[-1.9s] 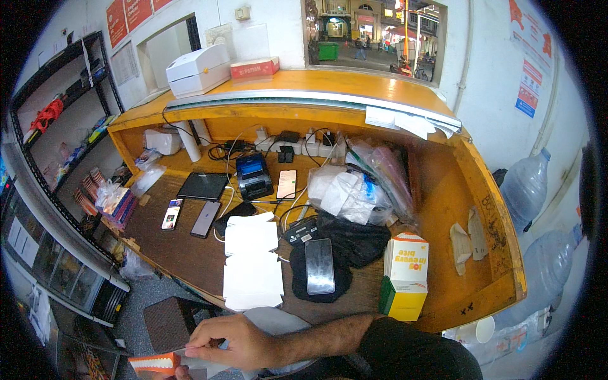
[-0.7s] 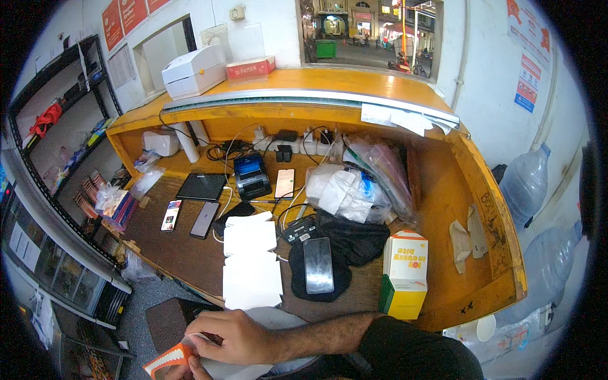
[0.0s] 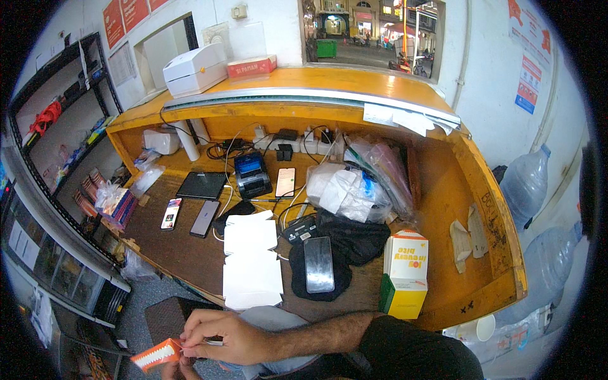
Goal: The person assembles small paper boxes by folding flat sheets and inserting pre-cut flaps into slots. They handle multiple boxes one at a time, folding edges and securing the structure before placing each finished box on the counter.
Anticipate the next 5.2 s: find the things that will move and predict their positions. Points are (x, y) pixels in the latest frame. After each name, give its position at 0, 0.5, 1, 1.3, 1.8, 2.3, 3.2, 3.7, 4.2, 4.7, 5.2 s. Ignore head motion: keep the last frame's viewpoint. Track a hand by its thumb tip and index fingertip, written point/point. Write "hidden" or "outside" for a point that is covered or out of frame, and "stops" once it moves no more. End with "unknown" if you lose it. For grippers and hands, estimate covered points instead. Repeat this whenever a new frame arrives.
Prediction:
colorful printed paper box: (161, 357) (167, 362) (170, 367) (172, 368) (176, 363) (183, 370) (159, 362) (146, 370) (148, 357) (171, 363) (174, 364)
left hand: (182, 358)/(176, 353) (186, 360)/(181, 355) (193, 367)/(185, 353) (193, 365)/(182, 354) (189, 372)/(173, 359) (190, 374)/(176, 364) outside/(154, 372) (159, 375)/(129, 371) (166, 362)/(158, 356) (184, 357)/(187, 352) (187, 357)/(188, 351)
right hand: (192, 354)/(191, 349) (196, 360)/(196, 356) (199, 371)/(202, 364) (203, 375)/(201, 370) outside/(201, 379) outside outside/(173, 351) (205, 374)/(178, 356) (201, 357)/(187, 344) (195, 357)/(188, 348) (199, 359)/(193, 354)

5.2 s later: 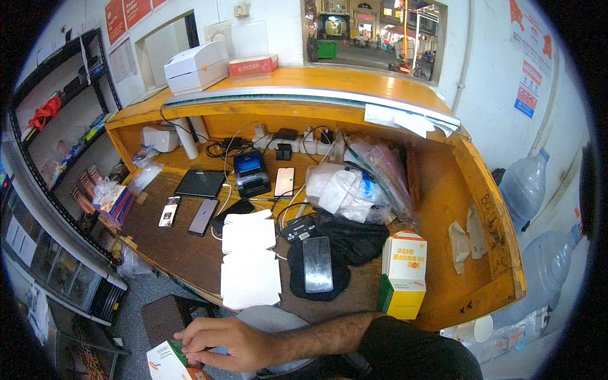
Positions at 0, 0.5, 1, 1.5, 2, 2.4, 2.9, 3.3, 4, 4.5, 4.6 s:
colorful printed paper box: (171, 364) (172, 363) (176, 361) (171, 358) (174, 365) (168, 367) (182, 363) (158, 354) (165, 352) stops
left hand: (185, 357)/(185, 350) (187, 357)/(186, 349) (187, 356)/(186, 348) (188, 357)/(182, 348) (189, 357)/(180, 347) (191, 357)/(179, 346) (193, 357)/(177, 345) (194, 357)/(176, 345) (212, 353)/(200, 349) (189, 350)/(194, 349) (186, 355)/(193, 355)
right hand: (197, 359)/(191, 354) (199, 356)/(195, 351) (198, 354)/(199, 348) (197, 361)/(196, 354) (200, 370)/(200, 363) (205, 371)/(193, 363) outside/(209, 374) outside/(179, 367) (198, 342)/(198, 338) (197, 355)/(188, 339) (198, 356)/(190, 343)

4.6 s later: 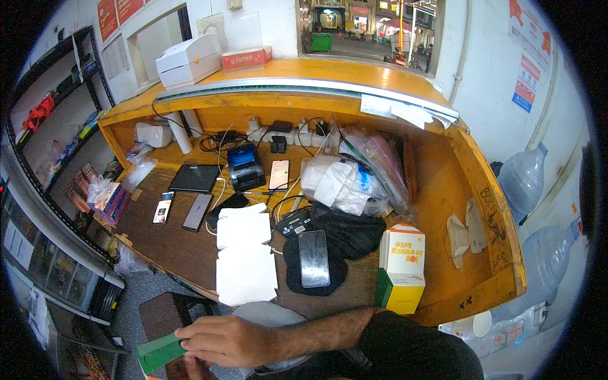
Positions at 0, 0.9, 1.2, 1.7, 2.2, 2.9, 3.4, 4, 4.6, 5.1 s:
colorful printed paper box: (161, 356) (161, 355) (160, 362) (164, 361) (174, 359) (158, 353) (151, 357) (155, 353) (165, 362) (170, 349)
left hand: (183, 354)/(190, 354) (182, 354)/(188, 353) (187, 357)/(180, 351) (186, 364)/(169, 356) (160, 379)/(143, 362) (172, 369)/(143, 361) (176, 364)/(160, 366) (184, 376)/(169, 370) (186, 364)/(181, 360) (188, 362)/(184, 356)
right hand: (195, 355)/(187, 342) (194, 353)/(196, 350) (195, 365)/(197, 359) (205, 376)/(196, 370) outside/(192, 366) (205, 362)/(188, 347) (199, 369)/(192, 358) outside/(203, 374) (200, 366)/(197, 357) (197, 356)/(202, 351)

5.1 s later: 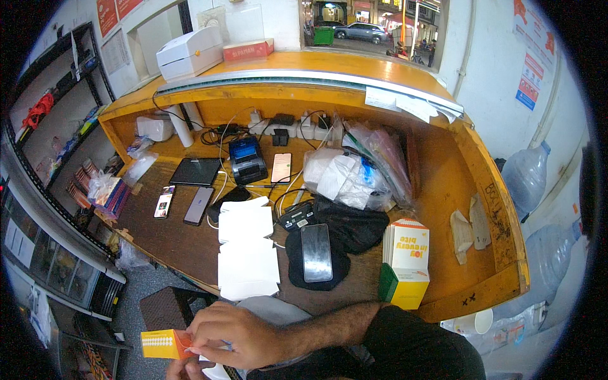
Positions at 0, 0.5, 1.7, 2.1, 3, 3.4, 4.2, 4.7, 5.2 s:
colorful printed paper box: (171, 346) (176, 353) (170, 346) (162, 360) (168, 353) (184, 357) (179, 351) stops
left hand: (190, 359)/(185, 352) (192, 360)/(186, 351) (144, 376)/(146, 355) (185, 363)/(157, 352) (189, 353)/(172, 347) (201, 350)/(187, 345) (190, 351)/(194, 352) (191, 351)/(193, 349) (191, 351)/(187, 339)
right hand: (199, 353)/(204, 347) (207, 362)/(211, 355) (209, 368)/(166, 352) (202, 367)/(167, 353) (202, 352)/(187, 338) (200, 350)/(192, 340) (199, 349)/(201, 343) (199, 347)/(201, 341) (200, 352)/(196, 343)

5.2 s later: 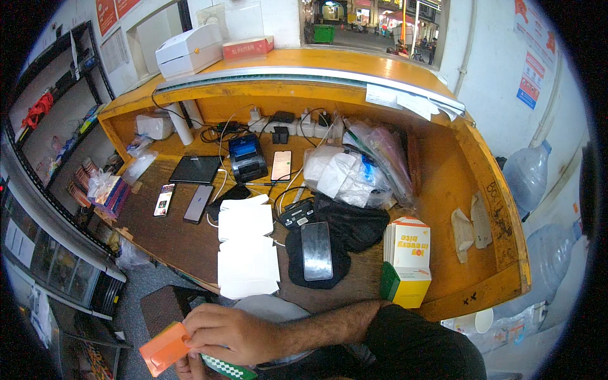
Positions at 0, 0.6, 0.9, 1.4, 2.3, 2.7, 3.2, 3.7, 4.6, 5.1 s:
colorful printed paper box: (179, 351) (182, 368) (172, 348) (181, 323) (237, 368) (256, 373) (188, 360) (198, 371) (321, 327) (404, 261)
left hand: (191, 351)/(187, 338) (181, 365)/(166, 352) (176, 369)/(167, 361) (168, 378)/(181, 360) outside/(184, 365) (188, 368)/(196, 369) outside outside (179, 347)/(198, 325) (194, 351)/(211, 340)
right hand: (199, 352)/(196, 342) (206, 375)/(189, 359) (206, 375)/(173, 332) (212, 353)/(177, 307) (199, 356)/(217, 347) (205, 372)/(225, 362) (197, 362)/(174, 337) outside/(178, 364) (374, 316)/(341, 299) (392, 269)/(404, 253)

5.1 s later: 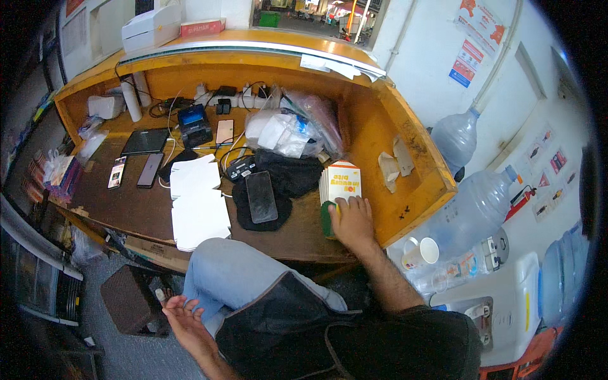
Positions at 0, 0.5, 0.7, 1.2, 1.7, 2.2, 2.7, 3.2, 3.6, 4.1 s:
colorful printed paper box: (341, 198) (336, 213) (337, 214) (335, 205) (348, 202) stops
left hand: (162, 310)/(176, 297) (167, 313)/(177, 304) (168, 310)/(179, 302) (176, 318)/(185, 311) (180, 320)/(185, 315) (199, 310)/(204, 308) (199, 316)/(205, 313) (176, 287)/(178, 284) (188, 253)/(179, 244) (197, 236)/(194, 235)
right hand: (332, 210)/(341, 197) (326, 205)/(332, 197) (329, 204)/(329, 185) (324, 187)/(336, 166) (212, 243)/(204, 223) (224, 240)/(212, 223) (223, 239)/(218, 227) (224, 238)/(216, 228) (223, 234)/(220, 230) (215, 228)/(219, 226)

